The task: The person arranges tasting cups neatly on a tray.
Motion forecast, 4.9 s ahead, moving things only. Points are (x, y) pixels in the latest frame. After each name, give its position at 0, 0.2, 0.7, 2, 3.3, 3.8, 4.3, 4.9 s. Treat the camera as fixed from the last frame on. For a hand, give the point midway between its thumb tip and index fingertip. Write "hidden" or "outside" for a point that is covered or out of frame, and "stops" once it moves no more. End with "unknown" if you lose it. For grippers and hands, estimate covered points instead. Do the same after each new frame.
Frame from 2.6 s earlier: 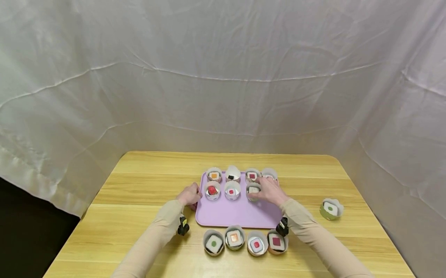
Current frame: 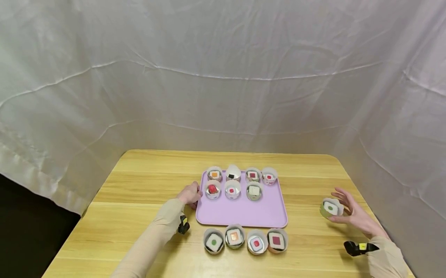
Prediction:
green cup with green-dot sushi: (332, 208) (332, 208) (332, 209) (331, 209) (325, 204) (307, 198) (294, 194) (282, 191)
right hand: (333, 201) (333, 202) (332, 205) (331, 209) (326, 202) (309, 195) (295, 191) (283, 189)

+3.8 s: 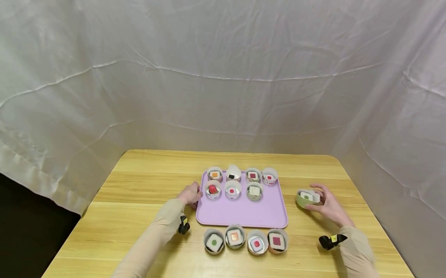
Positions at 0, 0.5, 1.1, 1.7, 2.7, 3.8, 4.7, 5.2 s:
green cup with green-dot sushi: (307, 198) (294, 194) (282, 192) (276, 192) (273, 192) stops
left hand: (202, 193) (202, 194) (202, 194) (203, 194) (202, 194) (202, 194) (221, 221) (222, 242)
right hand: (309, 196) (295, 192) (284, 190) (277, 190) (276, 190) (283, 195) stops

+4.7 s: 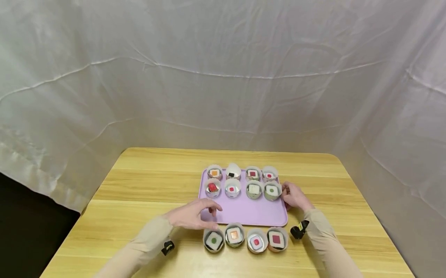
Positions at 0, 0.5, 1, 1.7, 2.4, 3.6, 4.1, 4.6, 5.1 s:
pale cup with green-dot sushi: (214, 240) (214, 240) (214, 240) (214, 241) (214, 239) (211, 210) (212, 205) stops
left hand: (221, 220) (221, 241) (216, 246) (216, 244) (215, 242) (215, 212) (215, 207) stops

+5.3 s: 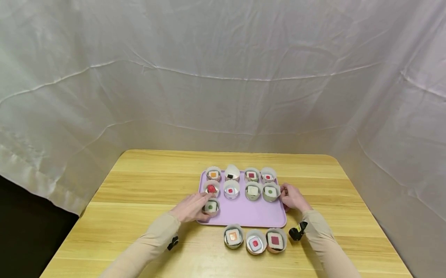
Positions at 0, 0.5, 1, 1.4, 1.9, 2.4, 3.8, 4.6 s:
cup with orange-square sushi: (233, 237) (233, 237) (233, 237) (233, 237) (233, 237) (233, 237) (232, 223) (233, 210)
left hand: (214, 208) (214, 207) (218, 203) (221, 211) (235, 231) (240, 238) (238, 223) (237, 212)

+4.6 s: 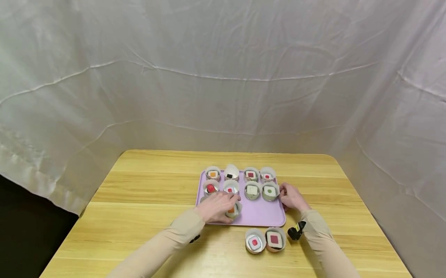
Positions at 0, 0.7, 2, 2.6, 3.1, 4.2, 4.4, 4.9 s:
left hand: (236, 211) (236, 208) (197, 187) (201, 191) stops
right hand: (282, 195) (282, 194) (281, 195) (280, 194) (273, 187) (247, 248) (250, 251) (251, 249)

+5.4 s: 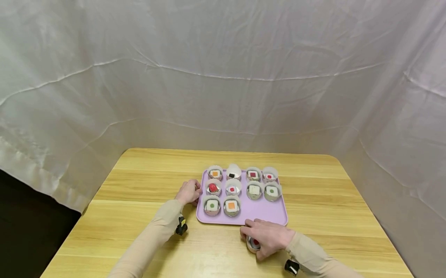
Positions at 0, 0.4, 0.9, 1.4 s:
cup with red-dot sushi: (256, 241) (257, 233) (257, 217) (256, 207)
right hand: (253, 249) (253, 239) (255, 221) (253, 209)

